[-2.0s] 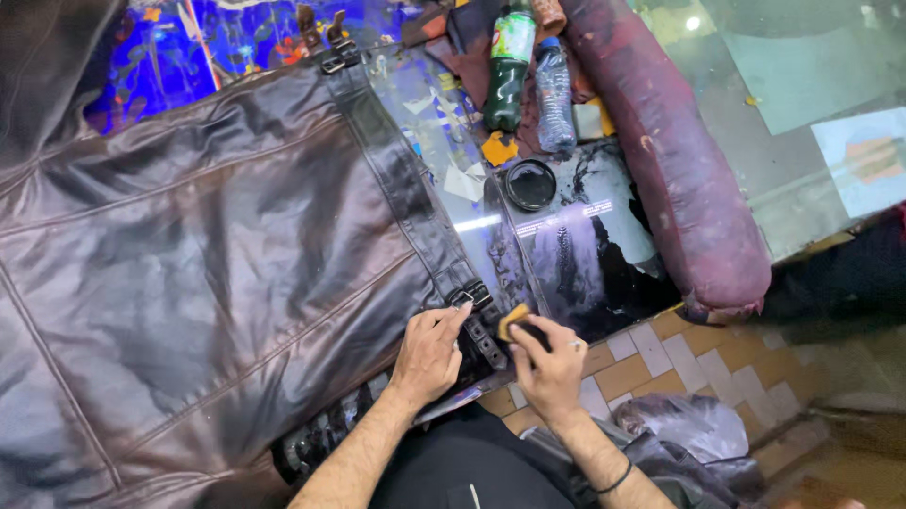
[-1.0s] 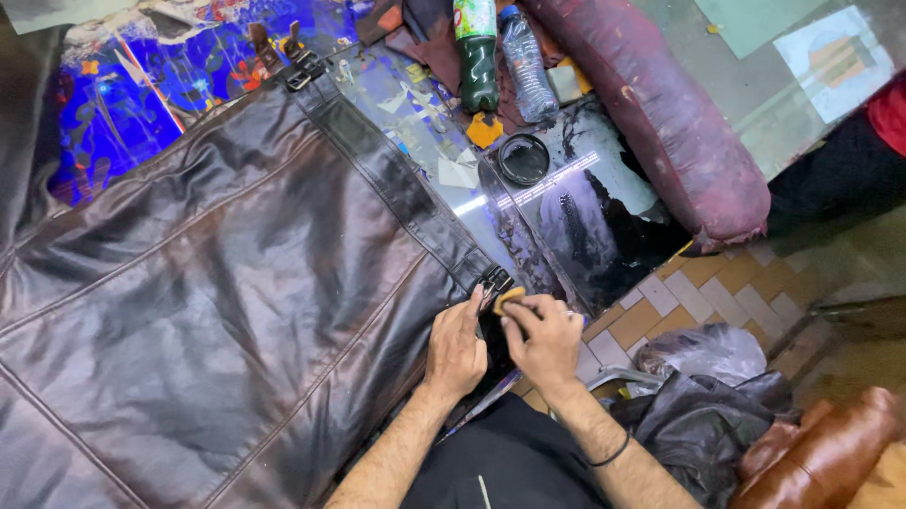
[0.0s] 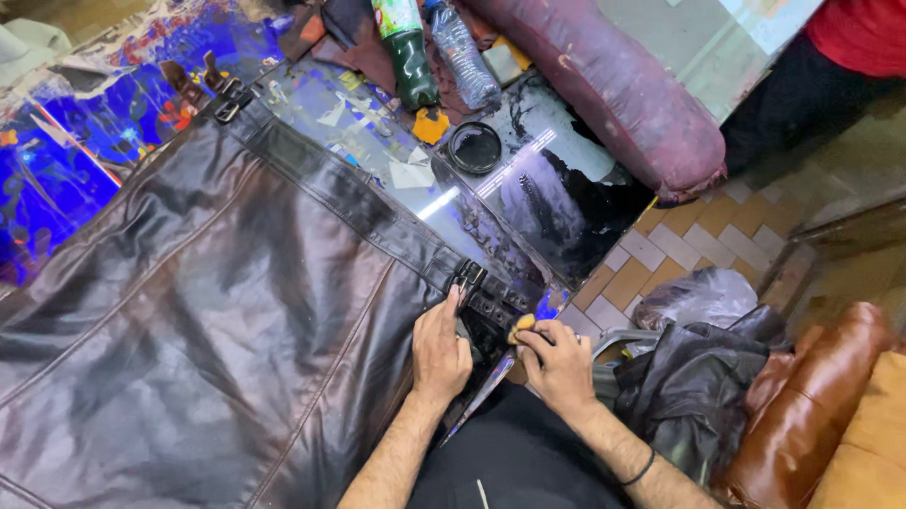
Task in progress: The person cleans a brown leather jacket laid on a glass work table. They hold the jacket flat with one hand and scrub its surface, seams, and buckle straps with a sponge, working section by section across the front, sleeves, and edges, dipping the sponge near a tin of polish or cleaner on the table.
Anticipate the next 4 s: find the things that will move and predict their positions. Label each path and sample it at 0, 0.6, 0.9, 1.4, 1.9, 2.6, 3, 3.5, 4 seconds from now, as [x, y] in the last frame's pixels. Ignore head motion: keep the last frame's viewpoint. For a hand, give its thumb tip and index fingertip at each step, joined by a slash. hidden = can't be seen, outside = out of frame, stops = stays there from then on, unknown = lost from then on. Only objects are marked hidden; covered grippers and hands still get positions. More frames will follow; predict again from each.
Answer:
yellow sponge stained black: [522, 328] [530, 301] [504, 293] [480, 295] [487, 283] [475, 291] [485, 269] [464, 300] [503, 256]
left hand: [457, 335]/[452, 286] [456, 336]/[452, 287] [455, 336]/[451, 288] [453, 336]/[449, 289] [448, 334]/[439, 286] [441, 337]/[426, 283] stops
right hand: [524, 348]/[522, 335] [538, 323]/[525, 302] [513, 309]/[507, 296] [487, 311]/[482, 298] [482, 311]/[481, 299] [475, 311]/[472, 302] [486, 285]/[486, 277] [469, 314]/[466, 305] [498, 283]/[499, 273]

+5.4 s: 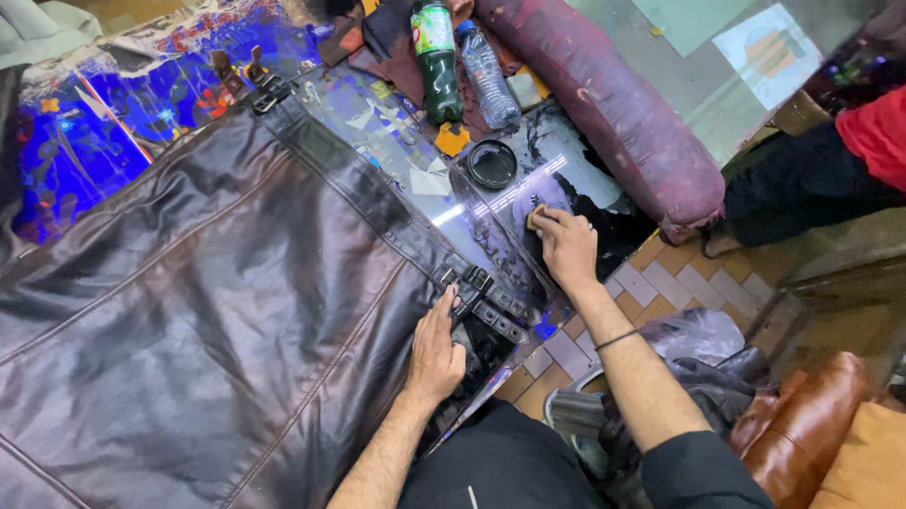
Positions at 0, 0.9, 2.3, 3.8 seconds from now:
yellow sponge stained black: [537, 219] [532, 322] [533, 272] [559, 304]
left hand: [454, 345]/[448, 288] [457, 344]/[455, 289] [455, 343]/[454, 290] [466, 353]/[483, 320]
right hand: [542, 228]/[538, 217] [536, 339]/[533, 325] [525, 290]/[522, 278] [554, 327]/[557, 310]

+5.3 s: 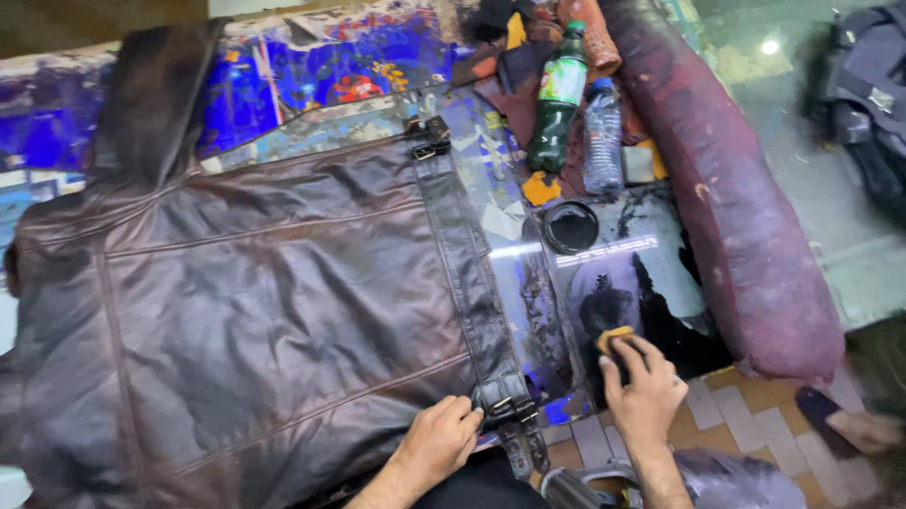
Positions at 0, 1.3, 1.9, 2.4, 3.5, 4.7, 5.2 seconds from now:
brown leather jacket: [241, 322] [287, 368] [294, 393] [298, 383] [289, 373] [331, 312] [234, 295]
yellow sponge stained black: [616, 342] [647, 307] [519, 380] [499, 378] [562, 363] hidden [362, 421]
left hand: [475, 434]/[479, 416] [305, 332]/[275, 290] [406, 351]/[404, 321] [479, 198]/[483, 160] [435, 214]/[413, 188] [106, 314]/[92, 310] [160, 77]/[158, 45]
right hand: [609, 359]/[624, 339] [630, 320]/[641, 304] [538, 384]/[527, 354] [517, 376]/[503, 354] [589, 363]/[566, 332] [413, 314]/[386, 295] [375, 394]/[351, 361]

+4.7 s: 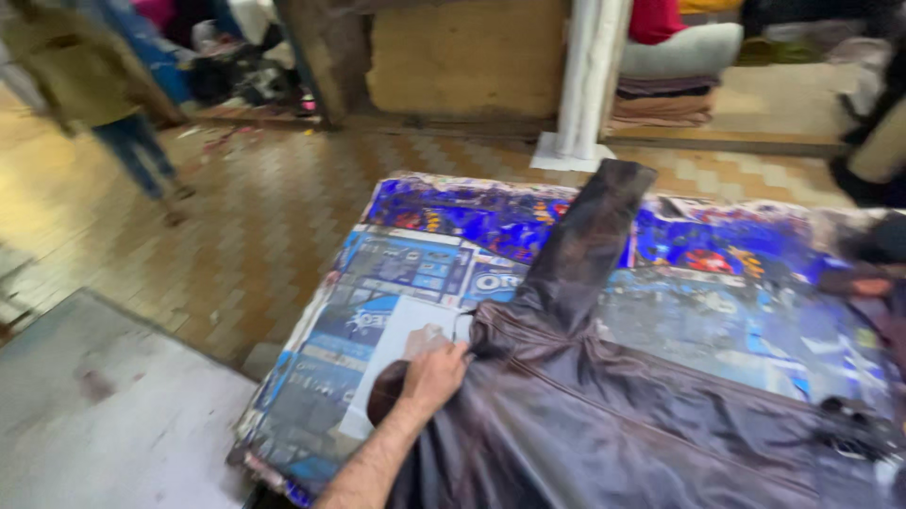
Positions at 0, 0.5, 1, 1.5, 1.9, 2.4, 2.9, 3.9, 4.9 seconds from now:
brown leather jacket: [609, 445] [537, 383] [554, 357] [556, 356] [545, 372] [558, 379] [561, 376] [546, 380] [544, 386]
left hand: [469, 354]/[462, 347] [595, 225]/[605, 207] [763, 411]/[770, 392] [707, 485]/[729, 449] outside/[721, 494] outside outside outside/[815, 480] outside/[803, 474]
right hand: [712, 503]/[673, 463] outside/[622, 508] outside outside outside outside outside outside outside

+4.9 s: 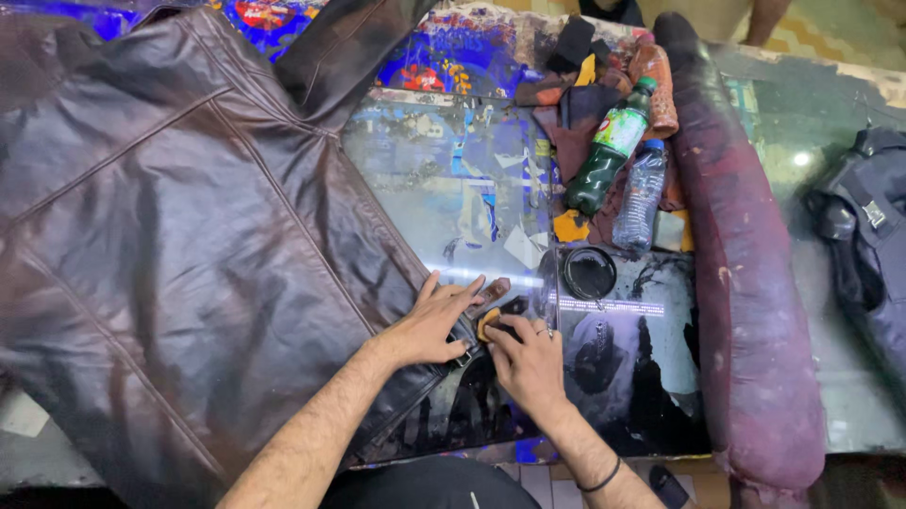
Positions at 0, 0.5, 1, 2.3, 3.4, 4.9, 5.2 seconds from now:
yellow sponge stained black: [491, 327] [484, 325] [477, 316] [492, 331] [486, 320] [466, 329] [456, 296]
left hand: [462, 348]/[480, 275] [458, 354]/[480, 280] [460, 352]/[471, 275] [461, 349]/[470, 273] [460, 347]/[438, 289] [454, 353]/[430, 301] [453, 353]/[429, 300]
right hand: [499, 341]/[495, 326] [496, 341]/[489, 327] [495, 335]/[479, 324] [496, 346]/[484, 329] [490, 336]/[485, 324] [489, 329]/[473, 326] [475, 303]/[464, 295]

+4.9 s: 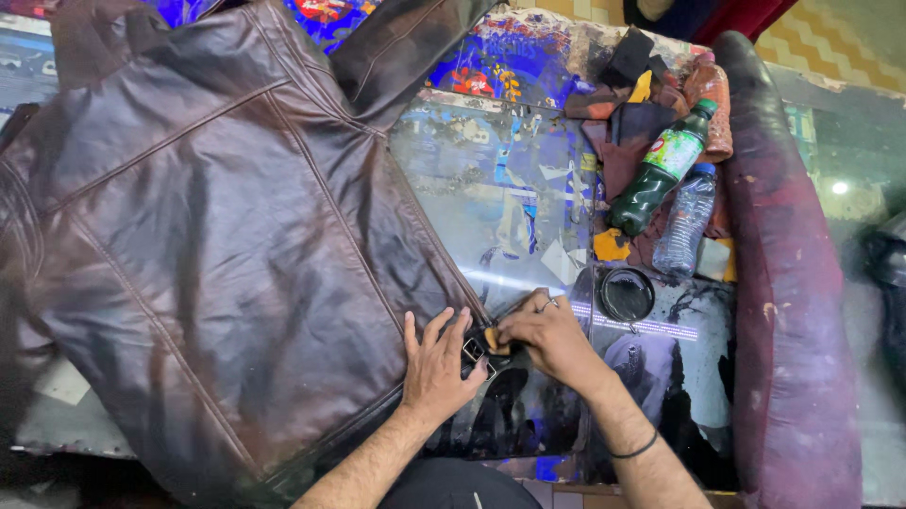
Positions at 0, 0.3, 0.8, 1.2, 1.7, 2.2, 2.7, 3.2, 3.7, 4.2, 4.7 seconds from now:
yellow sponge stained black: [497, 339] [490, 306] [494, 307] [508, 326] [521, 311] [512, 313] [543, 302] [581, 289] [546, 290] [524, 308] [541, 299]
left hand: [482, 363]/[464, 308] [482, 362]/[463, 307] [482, 363]/[465, 308] [483, 363]/[465, 309] [484, 363]/[469, 311] [485, 363]/[478, 324] stops
right hand: [520, 341]/[505, 337] [509, 314]/[499, 306] [495, 322]/[494, 313] [517, 335]/[510, 325] [519, 337]/[515, 323] [530, 338]/[512, 319] [549, 328]/[535, 309] [578, 314]/[580, 295] [545, 319]/[539, 303] [532, 335]/[517, 319] [547, 326]/[535, 309]

